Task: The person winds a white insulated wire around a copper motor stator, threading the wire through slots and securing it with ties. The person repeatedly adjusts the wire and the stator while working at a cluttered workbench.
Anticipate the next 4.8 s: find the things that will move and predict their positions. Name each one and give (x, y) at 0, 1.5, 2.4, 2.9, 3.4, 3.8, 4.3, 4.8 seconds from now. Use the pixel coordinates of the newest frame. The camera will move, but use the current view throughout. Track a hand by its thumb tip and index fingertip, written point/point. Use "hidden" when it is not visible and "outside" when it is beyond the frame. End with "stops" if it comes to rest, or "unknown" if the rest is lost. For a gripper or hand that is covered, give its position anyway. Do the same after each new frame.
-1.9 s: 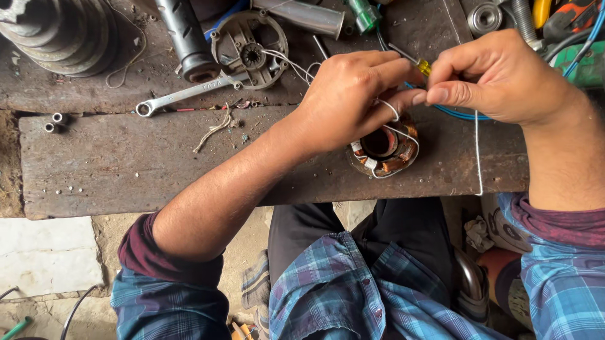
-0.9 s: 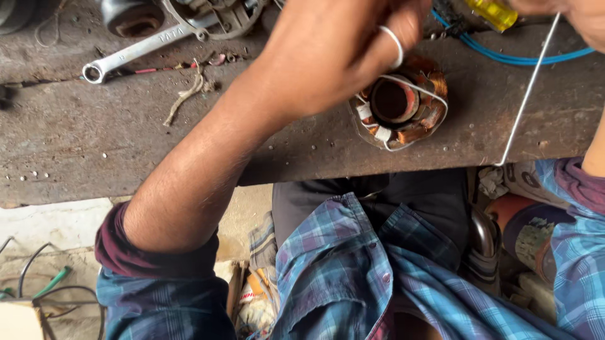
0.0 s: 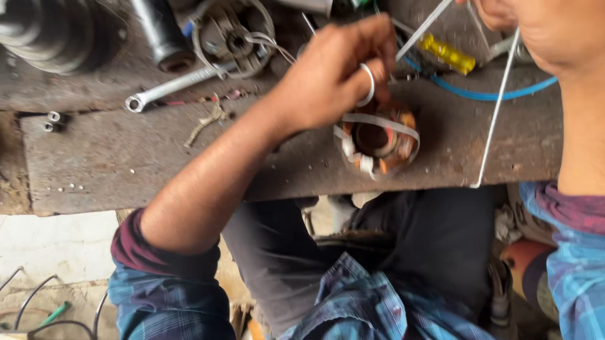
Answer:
white insulated wire: (402, 52) (419, 154) (364, 47) (393, 86) (381, 37) (373, 46) (355, 46) (377, 89)
left hand: (377, 63)/(381, 63) (419, 211)/(442, 164) unknown
right hand: outside/(466, 9) (440, 159)/(421, 177) (428, 210)/(421, 210) (517, 120)/(496, 115) outside outside (380, 57)/(381, 49) (418, 132)/(425, 133)

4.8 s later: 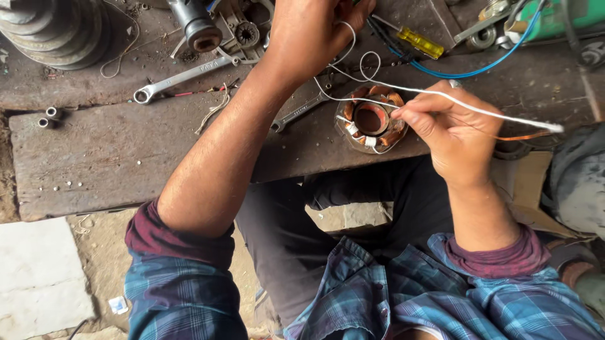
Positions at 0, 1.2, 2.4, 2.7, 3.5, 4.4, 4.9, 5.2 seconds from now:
white insulated wire: (371, 76) (361, 76) (363, 74) (348, 98) (372, 110) (394, 138) stops
right hand: (410, 108)/(416, 107) (383, 122)/(385, 112) (454, 209)/(457, 197) (500, 243)/(500, 234) (452, 218)/(445, 216) (523, 220)/(530, 215) (408, 181)/(417, 166) (427, 191)/(419, 186)

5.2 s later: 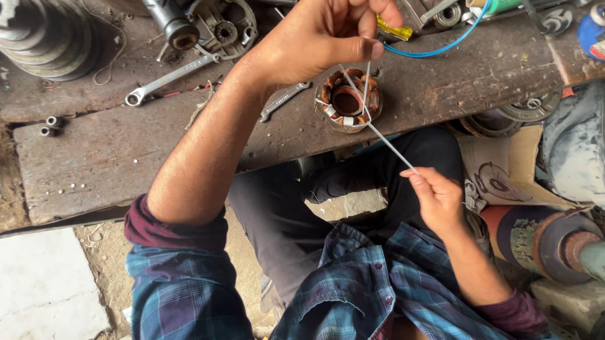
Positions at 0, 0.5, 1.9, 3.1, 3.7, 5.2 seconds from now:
white insulated wire: (372, 127) (376, 139) (408, 169) (437, 181) (406, 185) (409, 176)
left hand: (380, 56)/(396, 32) (361, 78)/(409, 22) (358, 115)/(371, 110) (354, 117)/(369, 113) (350, 118)/(362, 113) (358, 115)/(366, 105)
right hand: (413, 176)/(406, 173) (416, 215)/(408, 214) (502, 221)/(487, 222) (576, 246)/(578, 265) (486, 235)/(490, 252) (496, 218)/(483, 230)

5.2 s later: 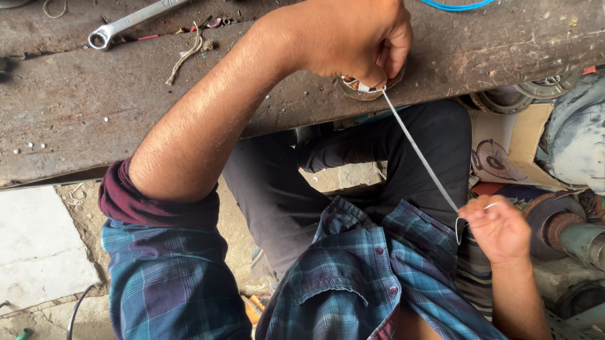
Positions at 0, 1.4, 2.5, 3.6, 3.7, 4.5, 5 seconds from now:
white insulated wire: (421, 156) (363, 128) (363, 128) (375, 125) (375, 125) (389, 127) (399, 126)
left hand: (378, 83)/(389, 72) (387, 80)/(389, 67) (391, 60)/(416, 34) (384, 78)/(394, 66) (386, 76)/(394, 63) (388, 72)/(388, 58) (392, 77)/(383, 57)
right hand: (501, 204)/(487, 216) (395, 81)/(402, 82) (407, 94)/(427, 82) (429, 55)/(444, 41) (427, 61)/(441, 54) (416, 88)/(424, 87) (431, 72)/(434, 71)

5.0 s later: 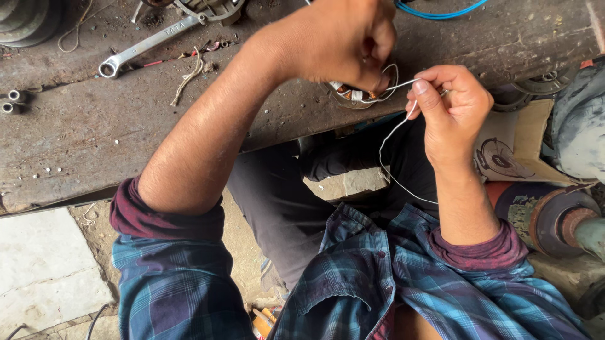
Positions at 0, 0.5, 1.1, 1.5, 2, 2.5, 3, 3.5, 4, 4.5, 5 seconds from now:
white insulated wire: (390, 134) (385, 133) (397, 134) (387, 144) (429, 160) (457, 131) (434, 87) (373, 98) (381, 119) (370, 108) (371, 106)
left hand: (379, 89)/(369, 71) (371, 104)/(367, 93) (373, 104)/(374, 101) (403, 34)/(406, 14) (421, 126)/(403, 135) (370, 118)/(374, 112) (368, 119)/(371, 109) (372, 124)/(378, 107) (379, 137)/(373, 119) (369, 115)/(356, 109) (372, 119)/(364, 109)
right hand: (417, 80)/(420, 79) (404, 96)/(409, 91) (404, 138)/(412, 115) (421, 173)/(417, 164) (468, 186)/(467, 172) (535, 145)/(539, 128) (483, 90)/(495, 82) (386, 106)/(379, 64) (396, 114)/(392, 103) (384, 107)/(378, 105) (380, 102)/(372, 111)

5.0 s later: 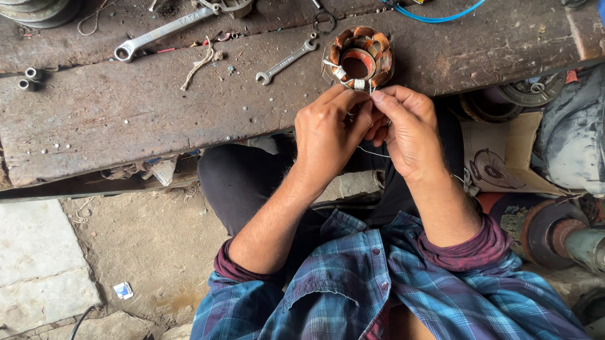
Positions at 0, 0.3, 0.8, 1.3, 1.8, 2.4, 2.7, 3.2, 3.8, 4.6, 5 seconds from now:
white insulated wire: (371, 96) (372, 95) (381, 91) (383, 94) (427, 128) (465, 153) (462, 156) (387, 102) (402, 116) (423, 147) (404, 133)
left hand: (371, 106)/(364, 97) (373, 107)/(363, 99) (372, 107)/(364, 100) (371, 106)/(357, 96) (378, 107)/(361, 98) (378, 100)/(359, 101) (374, 98)/(359, 100) (370, 100)/(363, 97) (366, 117)/(366, 106) (367, 106)/(365, 95) (353, 107)/(368, 66)
right hand: (380, 94)/(372, 103) (379, 94)/(374, 101) (396, 84)/(393, 90) (404, 83)/(402, 87) (469, 151)/(472, 149) (567, 197)/(568, 215) (557, 191)/(569, 200) (375, 135)/(384, 117) (441, 111)/(426, 119) (486, 195)/(503, 191) (379, 139)/(390, 120)

